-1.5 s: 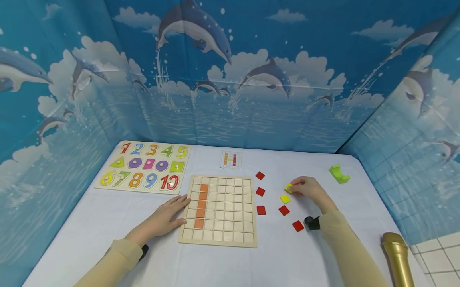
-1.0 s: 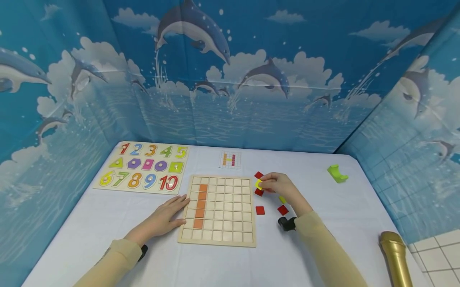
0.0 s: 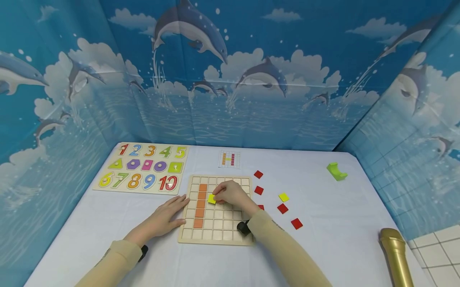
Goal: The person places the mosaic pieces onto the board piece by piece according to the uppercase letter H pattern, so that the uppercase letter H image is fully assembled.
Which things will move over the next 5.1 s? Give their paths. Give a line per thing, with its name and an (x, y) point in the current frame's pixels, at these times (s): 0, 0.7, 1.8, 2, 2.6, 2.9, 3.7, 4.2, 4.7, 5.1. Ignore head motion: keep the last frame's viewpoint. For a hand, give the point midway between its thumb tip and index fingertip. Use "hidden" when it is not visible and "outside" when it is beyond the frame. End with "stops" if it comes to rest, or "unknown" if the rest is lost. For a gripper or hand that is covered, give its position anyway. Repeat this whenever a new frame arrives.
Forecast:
right hand: (221, 197) (219, 203) (269, 186) (283, 186) (291, 189) (289, 194) (292, 199) (295, 200) (297, 201) (293, 196)

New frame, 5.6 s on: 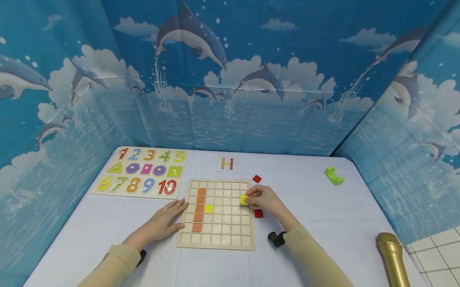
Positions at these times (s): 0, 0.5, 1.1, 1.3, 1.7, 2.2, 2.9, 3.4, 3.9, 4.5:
yellow square tile: (244, 200) (221, 207) (218, 209) stops
right hand: (252, 198) (229, 206) (226, 208) (227, 208) (226, 207) (249, 199) (289, 202) (288, 209) (286, 211) (287, 212)

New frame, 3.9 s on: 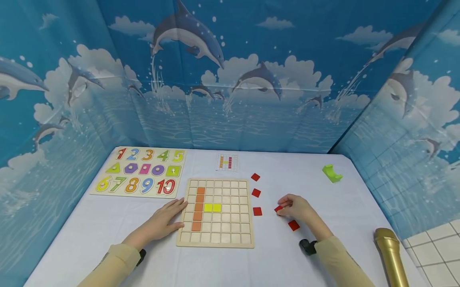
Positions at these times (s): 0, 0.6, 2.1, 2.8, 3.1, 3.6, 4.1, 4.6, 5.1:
red square tile: (278, 209) (278, 208) (235, 186) (227, 190) stops
right hand: (285, 208) (286, 210) (244, 185) (233, 189) (234, 190) (240, 185) (264, 181) (266, 184) (264, 188)

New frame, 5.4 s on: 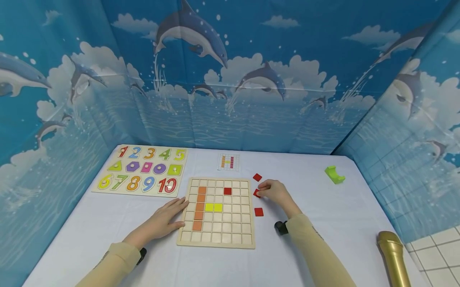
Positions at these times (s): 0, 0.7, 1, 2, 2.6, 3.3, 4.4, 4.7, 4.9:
red square tile: (257, 193) (257, 192) (258, 192) (241, 190) (229, 198) stops
right hand: (265, 191) (265, 194) (265, 194) (248, 189) (237, 196) (236, 198) (267, 201) (268, 204) (267, 205)

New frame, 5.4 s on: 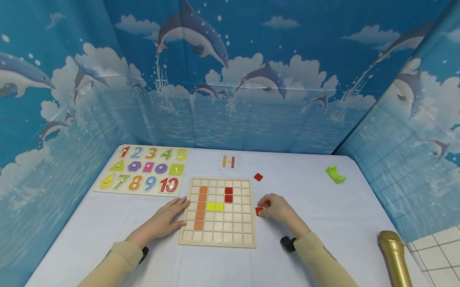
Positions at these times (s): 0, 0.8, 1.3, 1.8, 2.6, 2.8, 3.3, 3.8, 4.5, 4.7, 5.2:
red square tile: (259, 210) (261, 212) (254, 206) (234, 204) (228, 207) stops
right hand: (265, 211) (268, 213) (261, 205) (241, 203) (236, 206) (237, 207) (247, 202) (289, 208) (303, 220) stops

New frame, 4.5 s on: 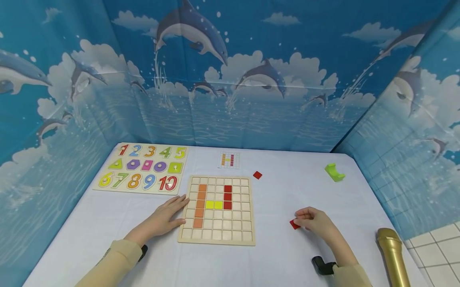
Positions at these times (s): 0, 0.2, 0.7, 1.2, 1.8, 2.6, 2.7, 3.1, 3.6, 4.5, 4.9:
red square tile: (295, 224) (294, 224) (295, 221) (295, 220) (273, 216) (231, 212) (230, 213) stops
right hand: (302, 218) (302, 219) (301, 221) (301, 222) (277, 213) (238, 210) (237, 211) (235, 213) (236, 214) (267, 175) (267, 172)

